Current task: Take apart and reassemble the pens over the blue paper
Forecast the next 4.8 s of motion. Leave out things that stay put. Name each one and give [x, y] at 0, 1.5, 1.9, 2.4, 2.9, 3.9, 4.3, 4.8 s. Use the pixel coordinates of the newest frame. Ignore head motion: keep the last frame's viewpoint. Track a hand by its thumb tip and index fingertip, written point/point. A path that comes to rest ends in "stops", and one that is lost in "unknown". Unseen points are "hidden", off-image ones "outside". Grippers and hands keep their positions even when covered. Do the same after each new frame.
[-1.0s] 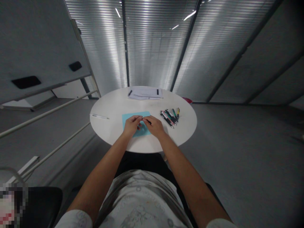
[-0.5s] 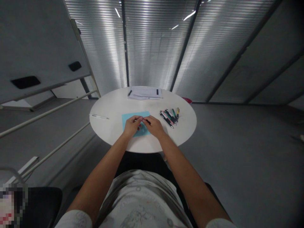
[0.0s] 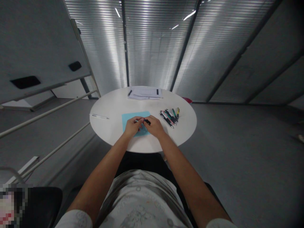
blue pen with black grip: [147, 122] [147, 121] [148, 121] [148, 120] [150, 119] [150, 118] [152, 117] [150, 119]
left hand: [144, 119]/[144, 119] [143, 119]/[142, 119] [143, 119]/[143, 120] [142, 119]/[142, 116] [133, 124]/[132, 121] [135, 120]/[137, 118] [137, 116]/[137, 113] [135, 114]/[137, 116]
right hand: [144, 121]/[142, 121] [144, 122]/[144, 121] [144, 121]/[142, 121] [144, 120]/[144, 120] [146, 117]/[147, 119] [146, 117]/[147, 119] [148, 116]/[147, 115] [147, 117]/[144, 115]

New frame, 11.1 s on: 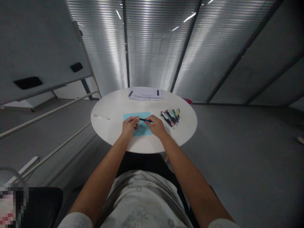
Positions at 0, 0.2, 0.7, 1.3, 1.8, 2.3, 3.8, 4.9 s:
blue pen with black grip: [148, 120] [147, 122] [147, 121] [146, 122] [145, 121] [144, 120] [142, 119] [155, 114]
left hand: [140, 118]/[139, 119] [139, 118]/[138, 118] [140, 117]/[139, 116] [138, 117]/[138, 116] [137, 116]/[136, 116] [136, 115]/[134, 116] [134, 115]/[132, 117] [137, 120]/[139, 116]
right hand: [145, 122]/[144, 121] [144, 122]/[143, 121] [144, 122]/[144, 121] [144, 122]/[144, 123] [144, 121]/[145, 122] [146, 120]/[145, 121] [146, 119]/[147, 122] [164, 109]/[162, 111]

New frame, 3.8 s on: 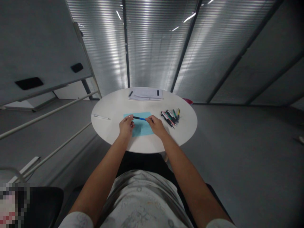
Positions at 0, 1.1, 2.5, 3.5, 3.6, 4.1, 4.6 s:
blue pen with black grip: [143, 119] [155, 114] [157, 116] [148, 118] [149, 117] [157, 115] [154, 118]
left hand: [134, 115]/[133, 117] [138, 120]/[139, 116] [132, 128]/[134, 126] stops
right hand: [146, 119]/[147, 122] [164, 109]/[162, 111] [165, 104]/[159, 109] [143, 118]/[141, 122] [144, 118]/[143, 122] [151, 113]/[149, 111] [154, 108]/[155, 107]

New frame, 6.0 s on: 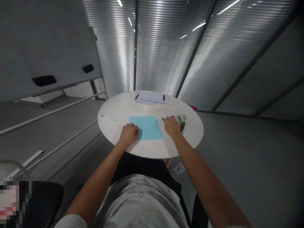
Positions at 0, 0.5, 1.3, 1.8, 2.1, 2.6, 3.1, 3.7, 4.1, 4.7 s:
white pen: [108, 118] [108, 118] [110, 116] [119, 114] [146, 114] [146, 118] [146, 118] [146, 119] stops
left hand: [137, 131]/[138, 130] [130, 122]/[131, 120] [115, 120]/[113, 117] [116, 116]/[116, 115] [138, 115]/[139, 115] [138, 118]/[137, 117] stops
right hand: [167, 122]/[165, 121] [165, 123]/[164, 122] [164, 123]/[164, 123] [165, 123]/[164, 122] [161, 113]/[156, 116] [158, 116]/[155, 118] [157, 117]/[154, 118] [156, 119]/[156, 118] [156, 121]/[156, 118] [156, 118]/[156, 119]

